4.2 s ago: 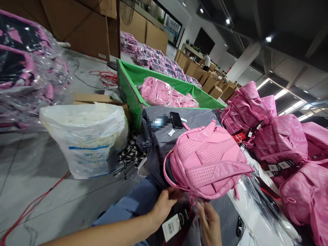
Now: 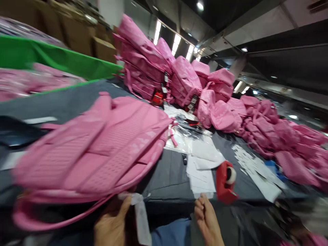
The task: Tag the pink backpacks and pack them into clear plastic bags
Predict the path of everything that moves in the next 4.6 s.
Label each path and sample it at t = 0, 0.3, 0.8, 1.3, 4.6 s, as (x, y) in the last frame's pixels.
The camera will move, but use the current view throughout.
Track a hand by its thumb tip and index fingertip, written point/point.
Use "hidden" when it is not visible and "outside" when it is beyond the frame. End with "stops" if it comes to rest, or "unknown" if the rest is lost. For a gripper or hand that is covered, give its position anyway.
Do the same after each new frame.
pink backpack: (97, 149) (118, 146) (118, 146) (118, 146) (144, 145)
translucent white wrapping paper: (140, 215) (134, 208) (136, 205) (136, 207) hidden
black and red hang tags: hidden (128, 238) (130, 233) (127, 231) hidden
left hand: (133, 195)/(130, 194) (135, 192)/(135, 189) (128, 194)/(134, 189) (129, 191)/(133, 188) (138, 110)/(135, 108)
right hand: (206, 193)/(205, 203) (129, 201)/(134, 203) (132, 187)/(134, 192) (129, 189)/(130, 189) (163, 145)/(163, 146)

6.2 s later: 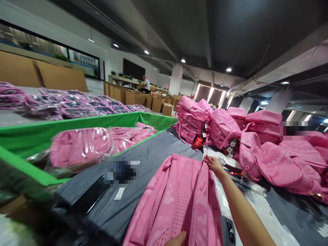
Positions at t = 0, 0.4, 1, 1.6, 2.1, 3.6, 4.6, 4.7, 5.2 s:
pink backpack: (179, 205) (181, 193) (181, 198) (180, 231) (182, 212) (180, 196) (181, 202) (182, 207) (180, 207)
right hand: (204, 156)/(204, 163) (197, 165)/(198, 162) (196, 177)/(196, 171) (195, 176)/(196, 177) (197, 175)/(196, 169) (179, 168)/(173, 166) (182, 171)/(179, 166) (186, 188)/(185, 179) (186, 190)/(187, 189)

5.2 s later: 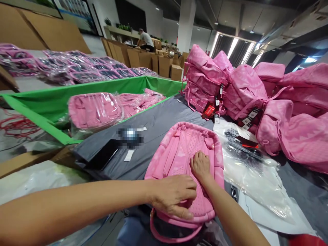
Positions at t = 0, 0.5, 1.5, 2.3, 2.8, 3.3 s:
clear plastic bag: hidden hidden hidden (245, 167) (245, 155) (199, 170)
right hand: (193, 158)/(195, 157) (180, 203)/(176, 198) (202, 160)/(201, 151) (235, 153)/(238, 161) (253, 139)/(250, 147) (206, 159)/(208, 167)

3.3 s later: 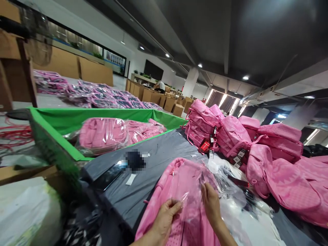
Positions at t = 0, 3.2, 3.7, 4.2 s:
pink backpack: (182, 205) hidden hidden (187, 181)
clear plastic bag: (197, 195) hidden hidden (186, 193)

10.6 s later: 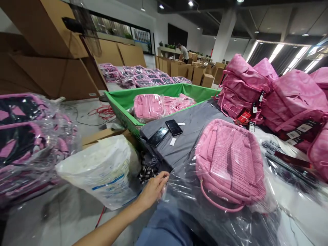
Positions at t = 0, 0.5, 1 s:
left hand: (170, 178)/(170, 182) (167, 181)/(169, 174) (168, 177)/(169, 181)

